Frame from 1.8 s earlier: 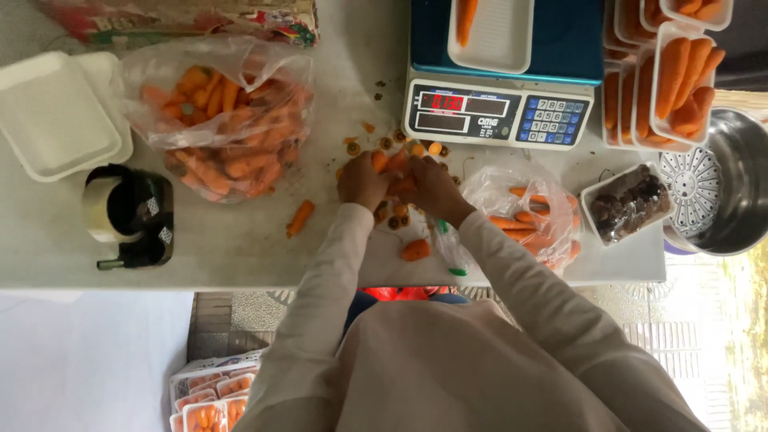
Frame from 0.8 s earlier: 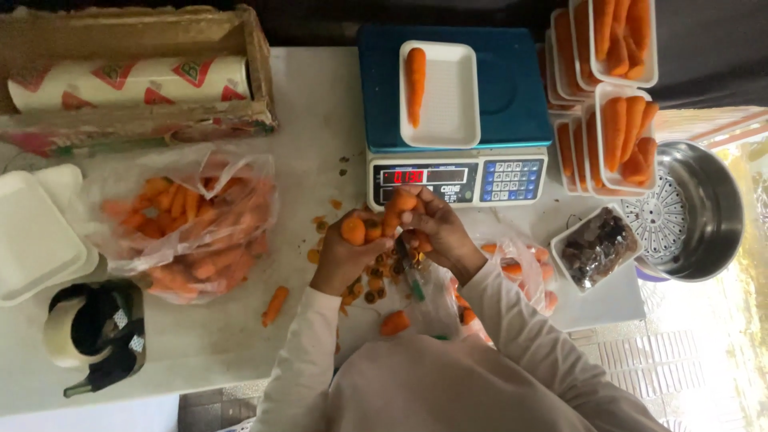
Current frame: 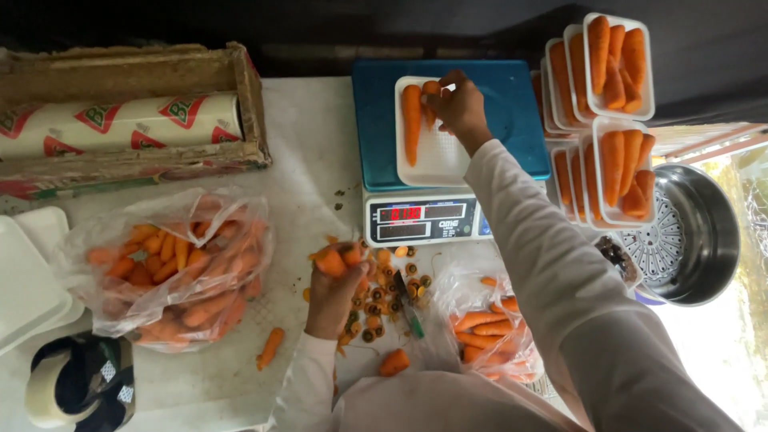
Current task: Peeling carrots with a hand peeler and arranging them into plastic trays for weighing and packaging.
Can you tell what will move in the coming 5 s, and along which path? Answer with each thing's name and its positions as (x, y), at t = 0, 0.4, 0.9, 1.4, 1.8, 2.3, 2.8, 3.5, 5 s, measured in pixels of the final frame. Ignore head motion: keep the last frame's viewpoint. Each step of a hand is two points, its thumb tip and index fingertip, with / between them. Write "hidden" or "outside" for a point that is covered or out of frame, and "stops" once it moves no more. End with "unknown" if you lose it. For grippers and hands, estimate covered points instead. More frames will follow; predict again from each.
green-handled knife: (408, 307) (408, 307) (404, 280) (397, 315) (395, 320) (385, 320) (374, 321) (402, 278) (404, 298)
short stubby carrot: (353, 254) (345, 236) (346, 252) (348, 272) (346, 277) (355, 284) (357, 301) (348, 267) (425, 148)
thick medium carrot: (330, 259) (323, 246) (310, 274) (312, 303) (309, 310) (322, 316) (327, 333) (318, 290) (394, 138)
left hand: (365, 260)/(357, 248) (353, 250)/(347, 221) (344, 268)/(332, 252) (348, 291)/(332, 286) (348, 296)/(328, 291) (357, 313)/(344, 286) (359, 326)/(349, 300) (354, 290)/(349, 274) (409, 149)/(392, 120)
right hand: (425, 92)/(439, 86) (404, 260)/(397, 251) (404, 304)/(406, 281) (389, 306)/(374, 274) (390, 313)/(373, 279) (397, 315)/(383, 279) (381, 336)/(366, 297) (408, 286)/(402, 260) (441, 114)/(451, 112)

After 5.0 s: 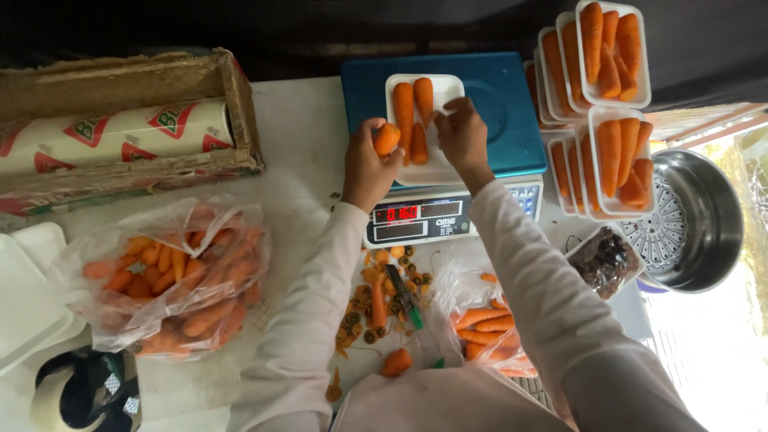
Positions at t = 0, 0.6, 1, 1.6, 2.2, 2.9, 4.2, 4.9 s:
thick medium carrot: (386, 139) (391, 126) (435, 115) (438, 106) (444, 103) stops
small thin carrot: (269, 362) (269, 362) (269, 362) (269, 362) (269, 362) (269, 362) (444, 191) (434, 147)
slender carrot: (378, 304) (378, 304) (378, 304) (378, 304) (378, 304) (376, 342) (395, 273) (384, 250)
left hand: (402, 150)/(383, 121) (399, 139)/(387, 109) (440, 138)/(421, 113) (387, 139)/(382, 142) (362, 277)/(356, 278) (391, 350)/(388, 346) (418, 268)/(416, 238) (401, 254)/(400, 221)
right hand: (433, 112)/(443, 110) (443, 93)/(441, 103) (436, 119)/(433, 119) (440, 99)/(444, 103) (446, 214)/(453, 216) (412, 322)/(408, 293) (443, 191)/(441, 184) (432, 142)/(441, 143)

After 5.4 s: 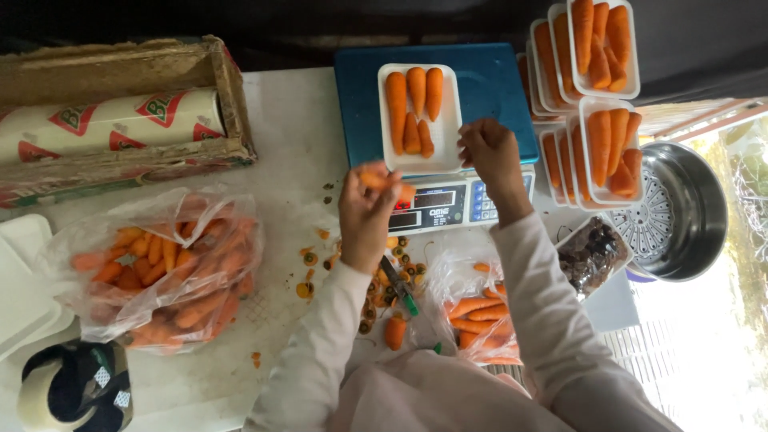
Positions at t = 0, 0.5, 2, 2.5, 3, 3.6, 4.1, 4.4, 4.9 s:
slender carrot: (386, 186) (445, 138) (440, 144) stops
cut carrot chunk: (395, 332) (395, 332) (395, 332) (395, 329) (377, 324) (376, 343) stops
left hand: (401, 184)/(385, 166) (421, 128)/(415, 115) (372, 286)/(370, 280) (401, 335)/(389, 320) (384, 331)/(377, 309) (387, 312)/(378, 297) (402, 331)/(395, 327) (377, 311)/(382, 308) (341, 305)/(337, 291)
right hand: (463, 129)/(458, 135) (450, 152)/(454, 142) (452, 170)/(462, 161) (458, 264)/(455, 259) (428, 292)/(423, 285) (468, 159)/(468, 156) (469, 170)/(473, 161) (464, 163)/(467, 152) (447, 162)/(452, 145)

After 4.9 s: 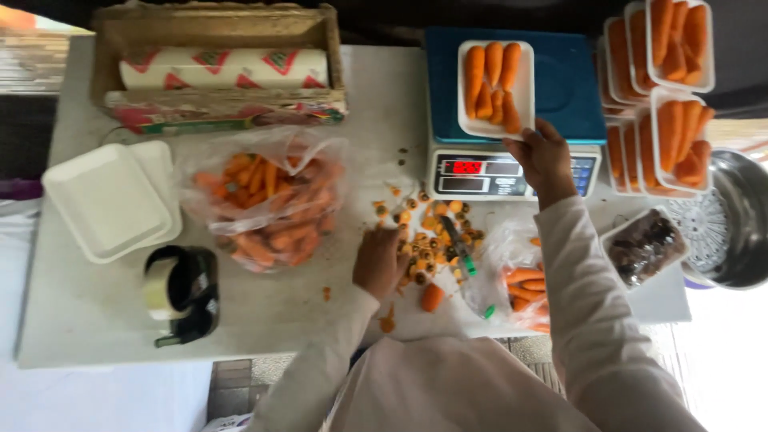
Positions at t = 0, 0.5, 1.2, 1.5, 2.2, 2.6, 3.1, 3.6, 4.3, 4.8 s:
white foam tray: (497, 89) (387, 163) (368, 171) stops
white foam tray: (107, 203) (107, 203) (107, 203) (123, 196) (356, 185) (527, 111) stops
green-handled knife: (460, 246) (460, 246) (460, 246) (460, 246) (460, 246) (460, 246) (460, 246) (460, 246) (476, 238) (489, 232)
tapered medium carrot: (494, 64) (374, 139) (363, 148) stops
short stubby carrot: (484, 102) (380, 179) (360, 186) stops
thick medium carrot: (511, 66) (392, 138) (378, 149) stops
small thin carrot: (497, 106) (395, 180) (372, 188) stops
slender carrot: (511, 113) (410, 184) (385, 189) stops
large thick carrot: hidden hidden hidden hidden hidden hidden hidden hidden (499, 236) (447, 245)
large plastic bag of carrots: (266, 198) (252, 189) (229, 215) stops
left hand: (409, 249)/(407, 237) (340, 191)/(337, 185) (320, 251)/(322, 252) (104, 202)/(62, 204) (317, 202)/(294, 181) (402, 214)/(398, 207) (487, 287)/(490, 283) (492, 270)/(491, 267) (498, 228)/(492, 213) (438, 229)/(460, 218)
right hand: (520, 131)/(525, 117) (434, 196)/(437, 180) (402, 211)/(410, 199) (383, 223)/(379, 216) (430, 252)/(424, 233) (530, 141)/(552, 130) (543, 254)/(532, 258) (551, 268)/(549, 251) (519, 259)/(509, 251) (484, 257)/(482, 245)

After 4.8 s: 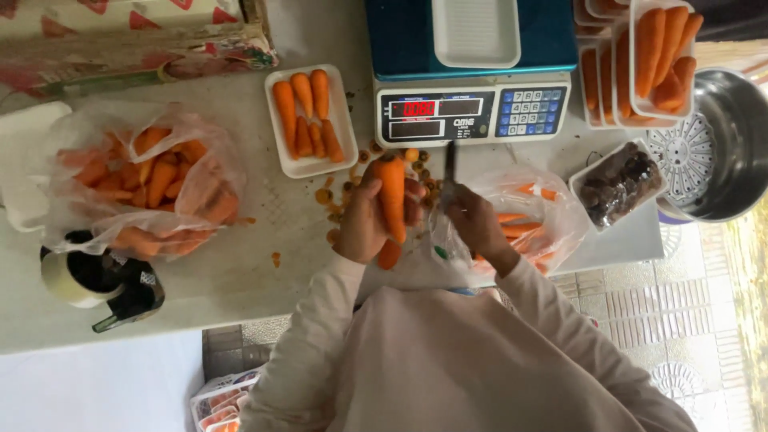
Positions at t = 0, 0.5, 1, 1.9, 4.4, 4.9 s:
white foam tray: (476, 24) (476, 24) (476, 24) (476, 24) hidden (112, 183)
green-handled knife: (450, 180) (463, 237) (438, 232) (443, 219) (440, 228) (440, 228)
large thick carrot: (392, 197) (408, 201) (412, 211) (415, 213) hidden (114, 270)
left hand: (379, 180)/(408, 166) (421, 217)/(418, 182) (422, 224)/(417, 190) (431, 224)/(420, 189) unknown
right hand: (444, 208)/(442, 194) (468, 231)/(446, 187) (447, 244)/(431, 197) (441, 228)/(428, 194) (558, 116)/(553, 115) (556, 114)/(552, 117)

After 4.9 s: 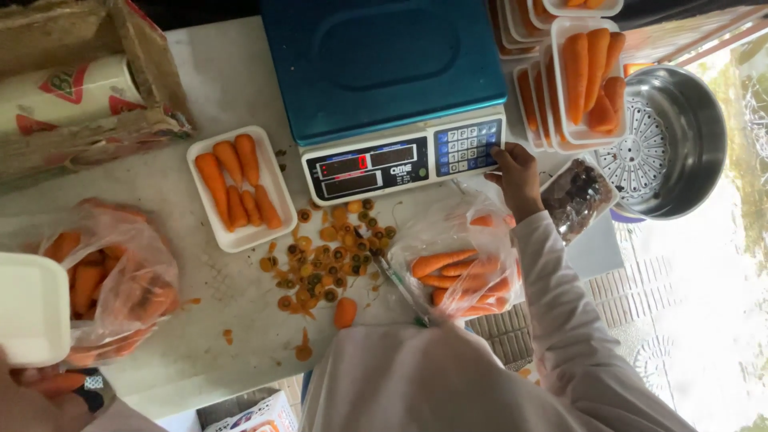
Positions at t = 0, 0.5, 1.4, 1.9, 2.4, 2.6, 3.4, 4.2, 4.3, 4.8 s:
white foam tray: (241, 188) (241, 188) (227, 183) (381, 52) (388, 50) stops
white foam tray: (26, 308) outside outside outside outside outside outside (218, 224) (230, 214) (230, 205)
tapered medium carrot: (228, 162) (228, 162) (204, 154) (374, 17) (383, 10) (383, 10) (383, 10) (383, 10) (383, 10) hidden
short stubby carrot: (236, 208) (236, 208) (229, 203) (371, 67) (387, 58) stops
thick medium carrot: (247, 158) (247, 158) (226, 150) (396, 18) (403, 11) (403, 11) (403, 11) (403, 11) (403, 11) hidden
small thin carrot: (251, 208) (251, 208) (246, 203) (388, 72) (403, 61) stops
slender carrot: (268, 206) (268, 206) (264, 201) (411, 75) (419, 64) stops
large thick carrot: (54, 385) (46, 375) outside (57, 413) (36, 406) (31, 406) (28, 396) (195, 265) (208, 247) (206, 241)
left hand: (31, 337)/(35, 346) outside (55, 422)/(5, 407) (84, 387)/(44, 365) (71, 375)/(24, 358) (63, 375)/(16, 354) (55, 364)/(6, 343) (221, 256)/(202, 253) (232, 242)/(212, 238) (230, 231)/(200, 232)
right hand: (494, 147)/(491, 149) (495, 143)/(483, 153) (286, 212)/(286, 207) (421, 96)/(420, 88) (516, 4)/(517, 30) outside (473, 39)/(476, 42) (454, 122)/(449, 119) (429, 190)/(423, 181) (356, 312)/(332, 305)

